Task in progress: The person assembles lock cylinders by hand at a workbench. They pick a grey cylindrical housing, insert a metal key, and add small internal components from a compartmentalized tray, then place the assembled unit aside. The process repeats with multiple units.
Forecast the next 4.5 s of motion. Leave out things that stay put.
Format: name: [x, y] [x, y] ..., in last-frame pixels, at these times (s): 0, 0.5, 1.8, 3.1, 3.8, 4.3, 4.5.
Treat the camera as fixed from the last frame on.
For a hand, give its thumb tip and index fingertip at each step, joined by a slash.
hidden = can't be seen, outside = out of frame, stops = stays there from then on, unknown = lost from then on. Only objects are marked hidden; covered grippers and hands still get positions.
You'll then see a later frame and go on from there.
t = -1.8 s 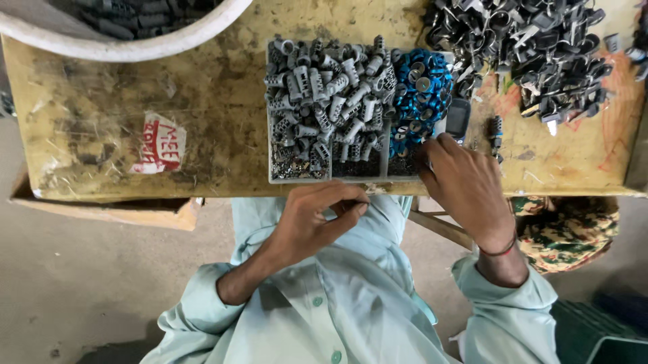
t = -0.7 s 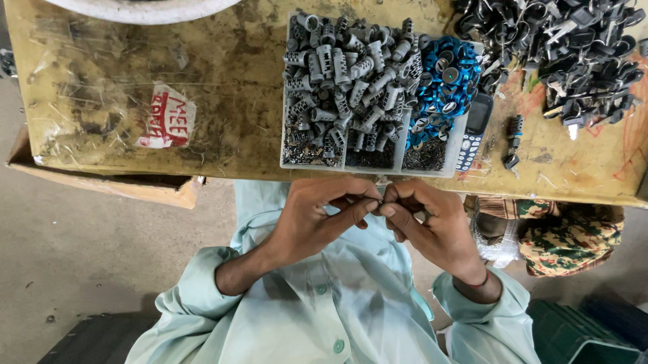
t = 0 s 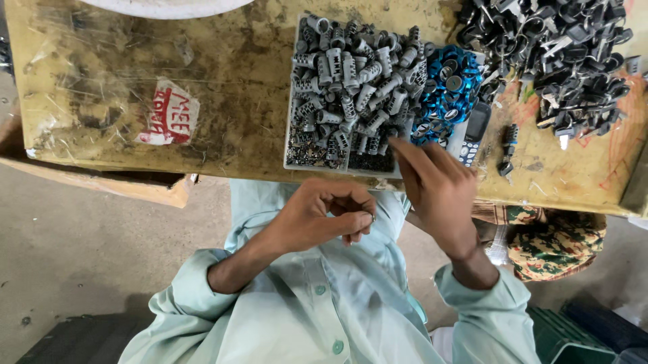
black keys with blue-capped lock cylinder: [508, 151] [508, 151] [508, 151] [508, 151] [387, 178] [414, 219] hidden
grey cylinder housing: [395, 134] [391, 202] [379, 212] [378, 212] [371, 201] [392, 229] hidden
blue cap: hidden hidden hidden [387, 211] [378, 201] [398, 229] hidden
left hand: [366, 220]/[369, 221] [377, 208]/[375, 208] [374, 218]/[380, 211] [381, 219]/[391, 198] [370, 207]/[374, 189] [363, 227]/[362, 222] [328, 181]/[327, 174]
right hand: [402, 160]/[398, 146] [391, 206]/[394, 189] [449, 149]/[454, 142] [502, 183]/[524, 171] [385, 206]/[419, 196] [411, 193]/[419, 150] [497, 137]/[510, 111]

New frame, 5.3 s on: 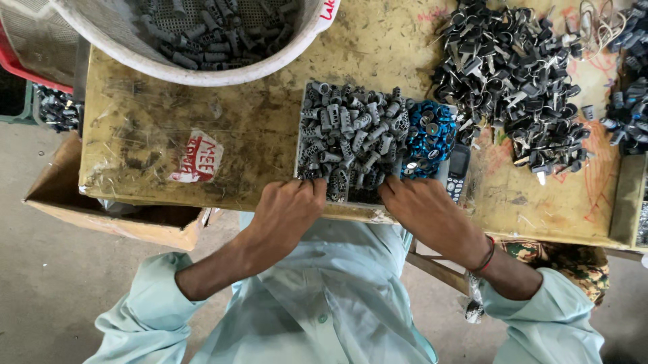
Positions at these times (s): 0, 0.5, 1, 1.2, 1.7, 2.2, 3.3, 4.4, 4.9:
left hand: [297, 210]/[312, 191] [321, 213]/[318, 199] [345, 211]/[352, 201] [368, 212]/[374, 198] [367, 204]/[369, 196] [374, 207]/[377, 197] stops
right hand: [402, 206]/[387, 191] [398, 210]/[390, 203] [388, 205]/[388, 196] [395, 206]/[393, 202] [392, 205]/[391, 201] [392, 207]/[390, 208] [393, 205]/[388, 206] [394, 208]/[383, 212] [392, 213]/[387, 212]

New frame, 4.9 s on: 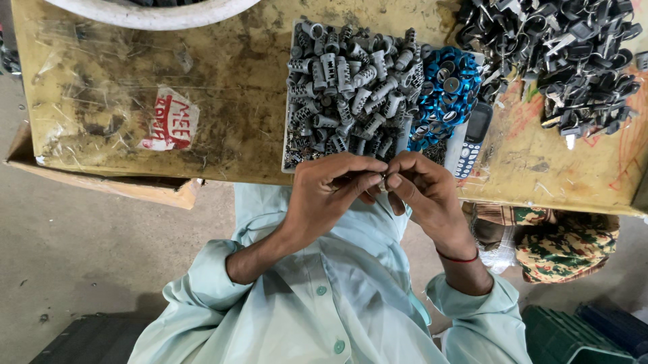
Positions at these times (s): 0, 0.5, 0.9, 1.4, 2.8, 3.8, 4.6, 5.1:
grey cylinder housing: hidden hidden hidden hidden hidden [392, 194] [385, 196] [379, 197]
left hand: [374, 178]/[382, 165] [372, 185]/[375, 175] [371, 198]/[372, 187] [370, 194]/[373, 185] [366, 207]/[369, 197] [375, 200]/[371, 200] [372, 196]/[363, 199] [384, 211]/[381, 188]
right hand: [395, 180]/[391, 177] [386, 185]/[396, 173] [438, 167]/[447, 163] [444, 162]/[446, 153] [381, 207]/[379, 198] [400, 194]/[392, 181] [392, 199]/[390, 186] [381, 216]/[392, 189]

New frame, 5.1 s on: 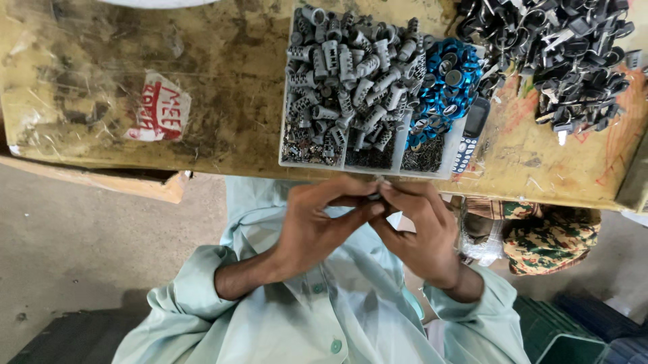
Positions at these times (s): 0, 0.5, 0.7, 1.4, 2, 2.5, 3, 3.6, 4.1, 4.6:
grey cylinder housing: [375, 194] [376, 203] [377, 203] [380, 202] [380, 201] [380, 200] [384, 202] [391, 202] [373, 218] [515, 127]
blue cap: hidden hidden hidden [387, 204] [392, 213] [389, 202] [393, 203] [399, 203] [464, 169] [520, 139]
black-headed keys on ring: hidden hidden hidden hidden hidden [507, 137] [524, 143] [462, 199] [395, 218] [486, 164]
left hand: [380, 209]/[377, 186] [373, 212]/[377, 201] [374, 210]/[378, 199] [357, 215]/[373, 205] [376, 219]/[393, 198] [377, 211]/[387, 189] [380, 213]/[389, 193] [384, 210]/[396, 188] [381, 229]/[390, 208] [311, 162]/[308, 152]
right hand: [376, 213]/[388, 186] [424, 138]/[425, 128] [421, 135]/[425, 127] [396, 202]/[394, 195] [397, 210]/[398, 189] [508, 152]/[516, 158] [502, 136]/[516, 136] [478, 189]/[480, 181] [395, 222]/[398, 198] [456, 151]/[458, 137]

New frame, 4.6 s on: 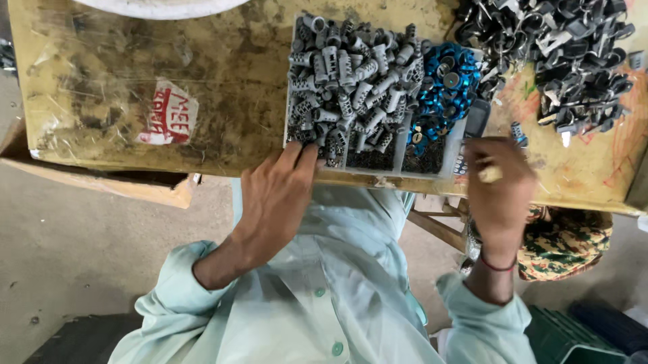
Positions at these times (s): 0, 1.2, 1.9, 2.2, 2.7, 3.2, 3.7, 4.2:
black-headed keys on ring: [488, 167] [520, 161] stops
left hand: [314, 166]/[312, 156] [305, 165]/[304, 151] [359, 176]/[368, 163] [362, 170]/[370, 158] [374, 185]/[387, 170] [370, 187]/[372, 180] [368, 190]/[371, 183] [373, 189]/[375, 180]
right hand: [459, 154]/[460, 140] [395, 157]/[398, 152] [404, 167]/[394, 175] [397, 161]/[388, 165] [398, 174]/[379, 182] [387, 179]/[390, 165] [434, 158]/[441, 151] [419, 171]/[423, 167]

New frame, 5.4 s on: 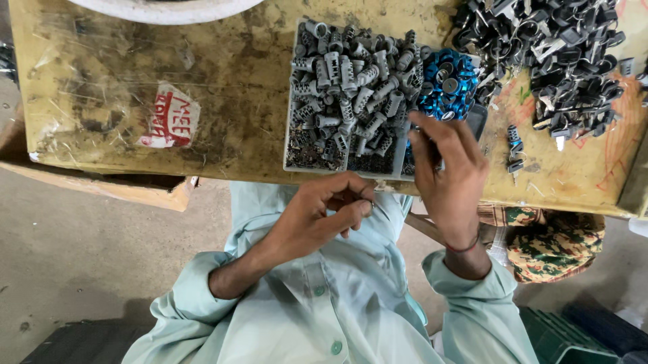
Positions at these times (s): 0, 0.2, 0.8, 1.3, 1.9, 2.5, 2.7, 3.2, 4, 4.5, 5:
grey cylinder housing: [512, 132] [512, 132] [512, 132] [512, 132] [512, 132] [512, 132] [512, 132] [512, 132] [512, 132] [515, 136] [417, 168]
blue cap: [515, 144] [515, 144] [515, 144] [515, 144] [515, 144] [515, 144] [515, 144] [515, 144] [515, 144] [517, 147] [428, 174]
black-headed keys on ring: [515, 165] [515, 165] [515, 165] [515, 165] [515, 165] [515, 165] [515, 165] [515, 165] [515, 165] [518, 172] [440, 198]
grey cylinder housing: hidden [398, 105] [386, 202] [379, 198] [369, 205] [383, 211] [383, 209] [388, 201] [380, 209] [383, 206] [387, 208]
blue cap: hidden hidden hidden hidden hidden hidden hidden [402, 202] [385, 210] [391, 205] [396, 208]
left hand: [365, 207]/[371, 203] [368, 208]/[372, 204] [371, 204]/[369, 204] [372, 205]/[361, 209] [369, 212]/[368, 197] [381, 220]/[386, 210] [380, 220]/[384, 210] [367, 217]/[384, 208] [365, 227]/[379, 215] [385, 211]/[394, 191] [385, 216]/[391, 197]
right hand: [414, 138]/[419, 123] [404, 113]/[412, 103] [384, 204]/[390, 185] [403, 206]/[381, 194] [411, 193]/[412, 175] [431, 153]/[435, 146] [430, 153]/[434, 145] [412, 208]/[402, 191] [388, 210]/[396, 201] [505, 182]/[528, 170] [419, 201]/[459, 207]

